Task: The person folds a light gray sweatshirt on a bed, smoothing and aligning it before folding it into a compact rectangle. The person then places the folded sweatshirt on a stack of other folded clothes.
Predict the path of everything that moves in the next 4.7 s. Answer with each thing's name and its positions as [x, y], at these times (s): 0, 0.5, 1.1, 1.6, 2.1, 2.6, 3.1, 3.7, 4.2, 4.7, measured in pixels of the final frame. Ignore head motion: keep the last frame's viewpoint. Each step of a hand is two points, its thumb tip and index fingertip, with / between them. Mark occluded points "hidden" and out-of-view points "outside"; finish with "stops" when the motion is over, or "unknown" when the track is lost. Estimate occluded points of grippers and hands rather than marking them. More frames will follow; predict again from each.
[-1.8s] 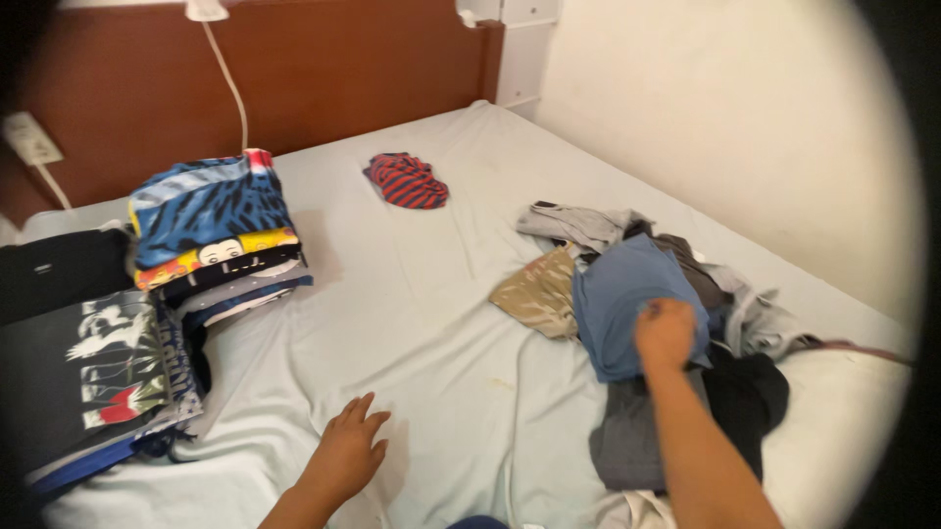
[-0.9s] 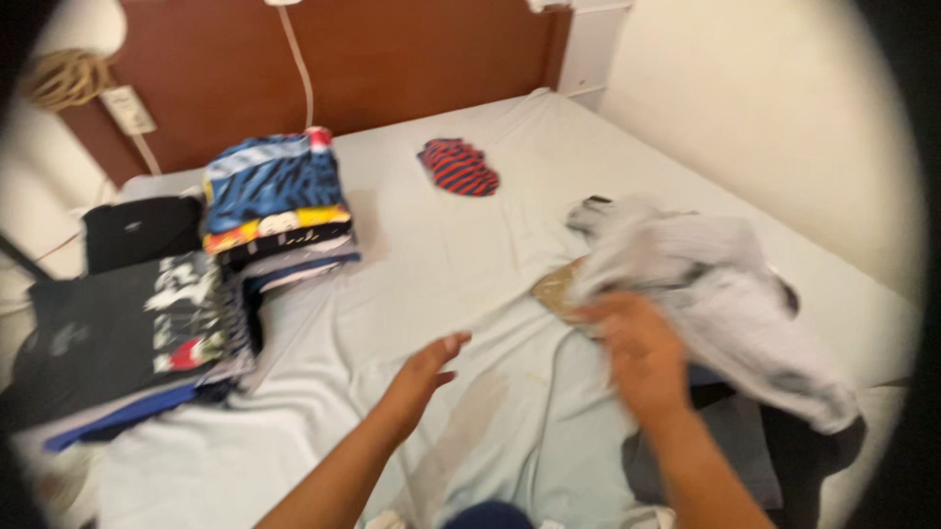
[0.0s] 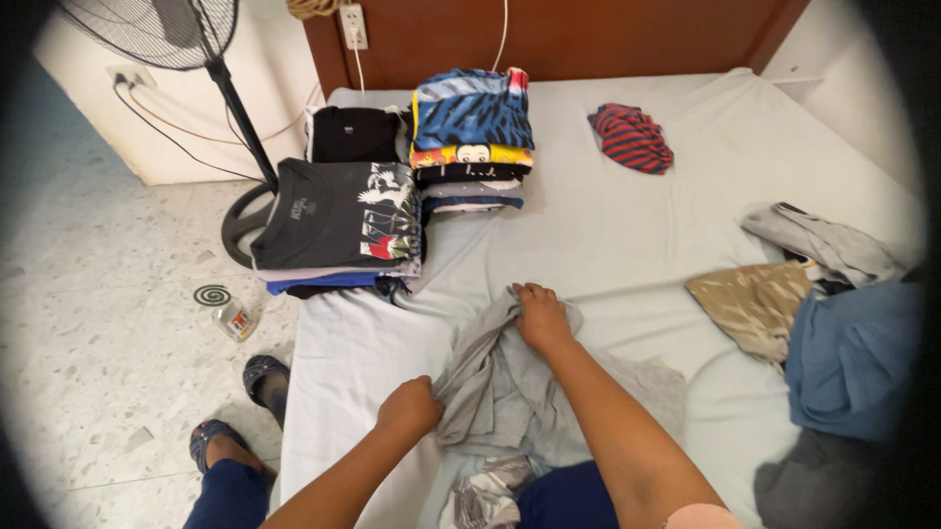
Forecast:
light gray sweatshirt: [529, 385] [518, 381] [565, 342] [567, 376] [790, 92] [524, 331] [521, 315] [483, 321] [526, 279] [647, 172]
left hand: [434, 404]/[427, 395] [442, 379]/[420, 372] [457, 306]/[480, 260] [484, 317]/[494, 301] [579, 87]/[621, 62] [389, 285]/[387, 281] [440, 394]/[452, 383] [344, 267]/[370, 260] [437, 169]/[442, 176] [373, 149]/[392, 124]
right hand: [521, 322]/[517, 286] [507, 313]/[510, 296] [613, 285]/[614, 258] [653, 383]/[639, 364] [919, 201]/[933, 158] [417, 428]/[410, 409] [478, 412]/[472, 371] [619, 353]/[612, 322] [740, 259]/[748, 240] outside/[925, 201]

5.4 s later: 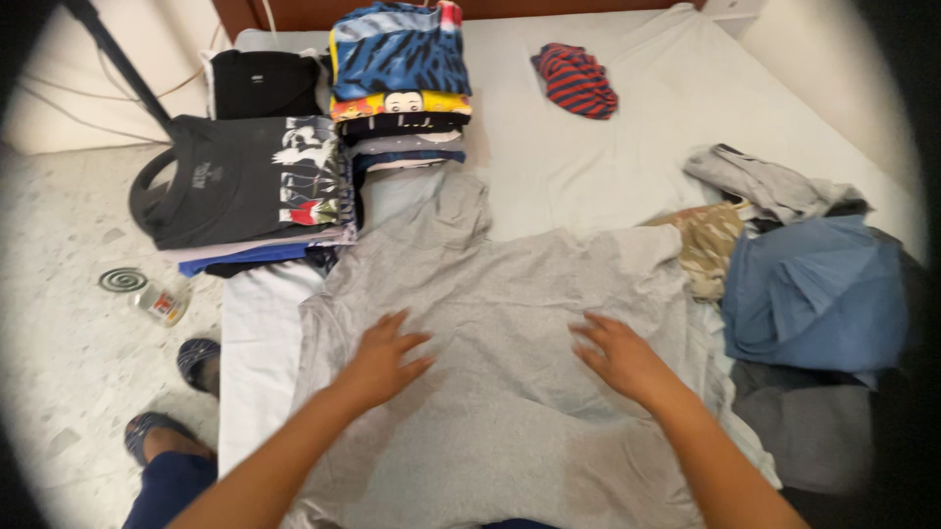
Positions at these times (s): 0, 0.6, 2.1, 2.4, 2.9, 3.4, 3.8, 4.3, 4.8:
light gray sweatshirt: [507, 375] [512, 364] [528, 355] [565, 321] [608, 82] [517, 283] [506, 305] [508, 302] [519, 301]
left hand: [430, 362]/[429, 335] [351, 294]/[330, 288] [315, 313]/[302, 323] [314, 165]/[322, 171] outside [262, 330]/[250, 331] [283, 360]/[277, 331] [483, 304]/[489, 296] [484, 304]/[476, 297]
right hand: [580, 351]/[575, 329] [543, 320]/[550, 291] [707, 274]/[721, 263] [820, 201]/[823, 188] [933, 151]/[932, 136] [734, 368]/[726, 368] [712, 392]/[712, 390] [682, 293]/[693, 302] [700, 301]/[700, 292]

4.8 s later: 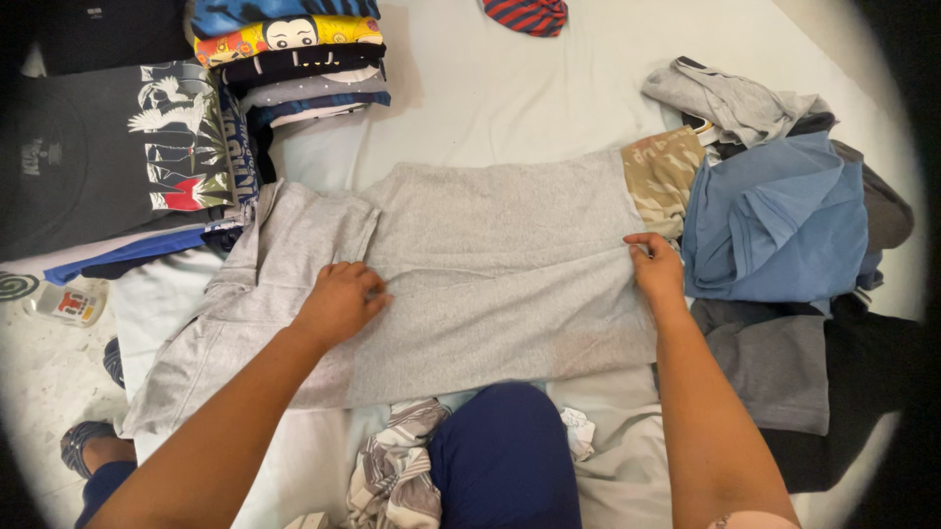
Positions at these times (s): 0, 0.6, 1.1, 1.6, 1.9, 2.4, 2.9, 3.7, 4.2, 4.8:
light gray sweatshirt: [434, 287] [433, 284] [434, 285] [445, 283] [431, 291] [432, 295] [441, 301] [426, 300] [429, 294] [458, 288]
left hand: [386, 301]/[378, 293] [384, 300]/[379, 295] [381, 294]/[376, 293] [466, 366]/[462, 317] [456, 384]/[446, 325] [363, 382]/[313, 343] [217, 404]/[177, 372] [128, 460]/[129, 435] [303, 354]/[288, 312] [294, 250]/[298, 224]
right hand: [632, 252]/[631, 242] [632, 291]/[646, 271] [652, 340]/[661, 326] [557, 311]/[554, 280] [572, 305]/[581, 271] [578, 305]/[587, 271] [589, 305]/[598, 273] [545, 312]/[551, 280] [340, 307]/[340, 286] [373, 234]/[396, 208]

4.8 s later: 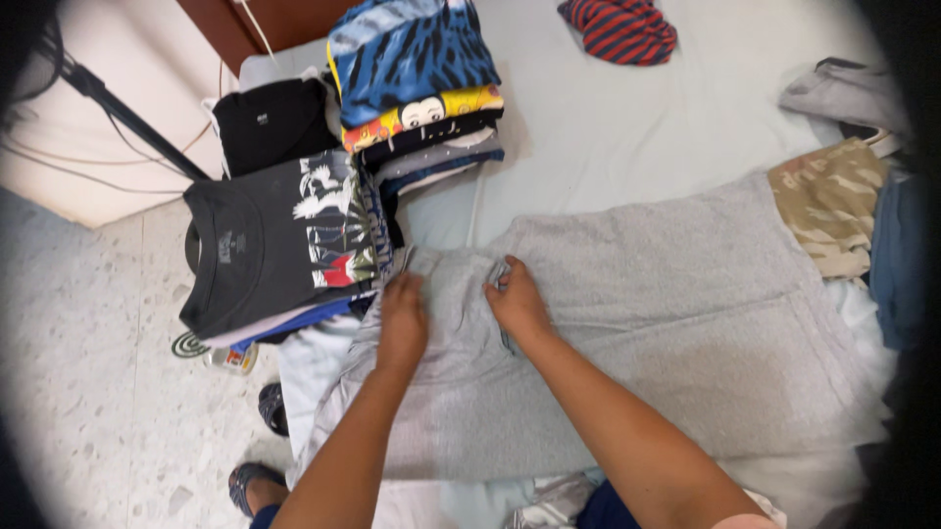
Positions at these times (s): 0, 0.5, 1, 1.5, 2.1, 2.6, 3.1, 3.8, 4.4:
light gray sweatshirt: [581, 341] [587, 330] [579, 347] [580, 342] [565, 341] [569, 342] [570, 337] [558, 345] [575, 344]
left hand: [415, 304]/[418, 278] [416, 254]/[412, 248] [328, 434]/[344, 418] [361, 391]/[369, 375] [392, 397]/[397, 378] [409, 404]/[383, 360] [347, 354]/[335, 327] [338, 369]/[329, 353] [377, 424]/[346, 380]
right hand: [489, 285]/[509, 256] [500, 273]/[505, 265] [506, 389]/[492, 376] [493, 375]/[489, 363] [450, 394]/[436, 381] [435, 410]/[424, 371] [398, 371]/[389, 348] [367, 368]/[337, 352] [435, 398]/[427, 358]

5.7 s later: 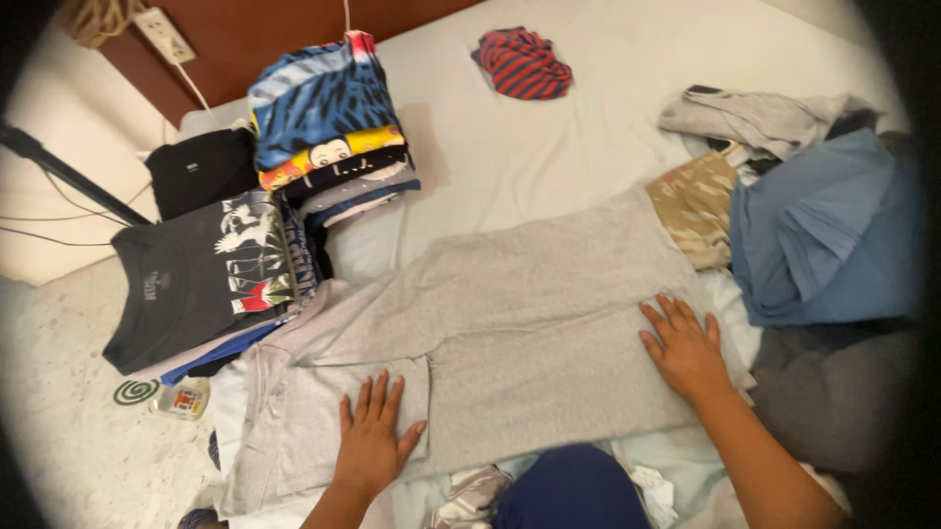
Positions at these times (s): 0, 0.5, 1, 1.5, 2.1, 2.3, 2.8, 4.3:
light gray sweatshirt: [493, 341] [483, 337] [487, 333] [497, 335] [477, 396] [491, 386] [490, 395] [483, 408]
left hand: [417, 422]/[396, 376] [382, 259]/[392, 246] [359, 254]/[351, 248] [340, 270]/[329, 264] [347, 471]/[348, 446] [368, 407]/[346, 389] [398, 515]/[373, 519] outside/[320, 478]
right hand: [642, 335]/[645, 303] [618, 212]/[608, 197] [629, 206]/[627, 199] [666, 224]/[657, 214] [708, 379]/[685, 373] [668, 361]/[656, 352] [582, 347]/[578, 317] [708, 402]/[670, 357]

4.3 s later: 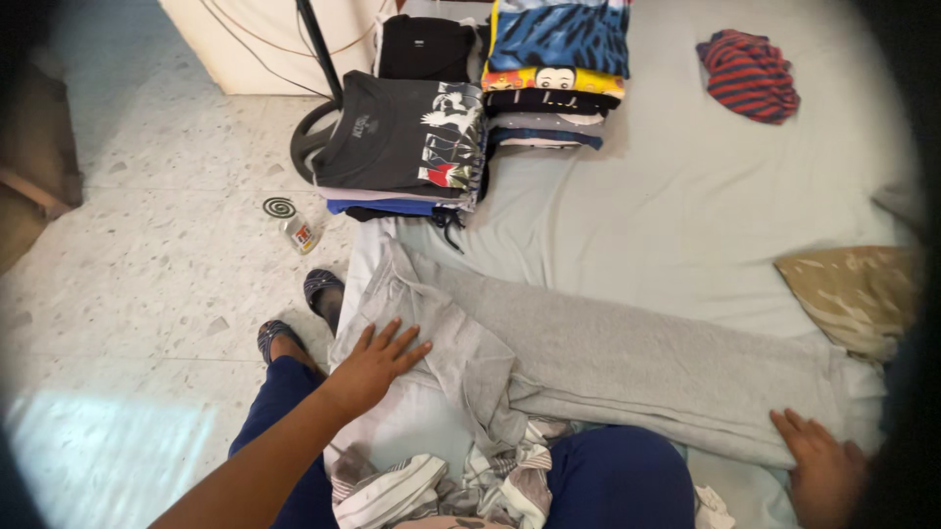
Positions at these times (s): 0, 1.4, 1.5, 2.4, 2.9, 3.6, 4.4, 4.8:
light gray sweatshirt: [581, 360] [572, 345] [579, 344] [572, 345] [576, 345] [577, 350] [581, 347] [566, 345]
left hand: [382, 368]/[427, 342] [395, 229]/[382, 230] [414, 231]/[402, 225] [499, 281]/[491, 256] [556, 326]/[553, 285] [651, 353]/[644, 302] [441, 262]/[429, 236] [454, 315]/[470, 287]
right hand: [795, 467]/[777, 410] [802, 319]/[820, 335] [800, 332]/[810, 330] [668, 318]/[675, 293] [655, 347]/[663, 312] [773, 358]/[791, 331] [777, 367]/[795, 345] [695, 339]/[702, 312]

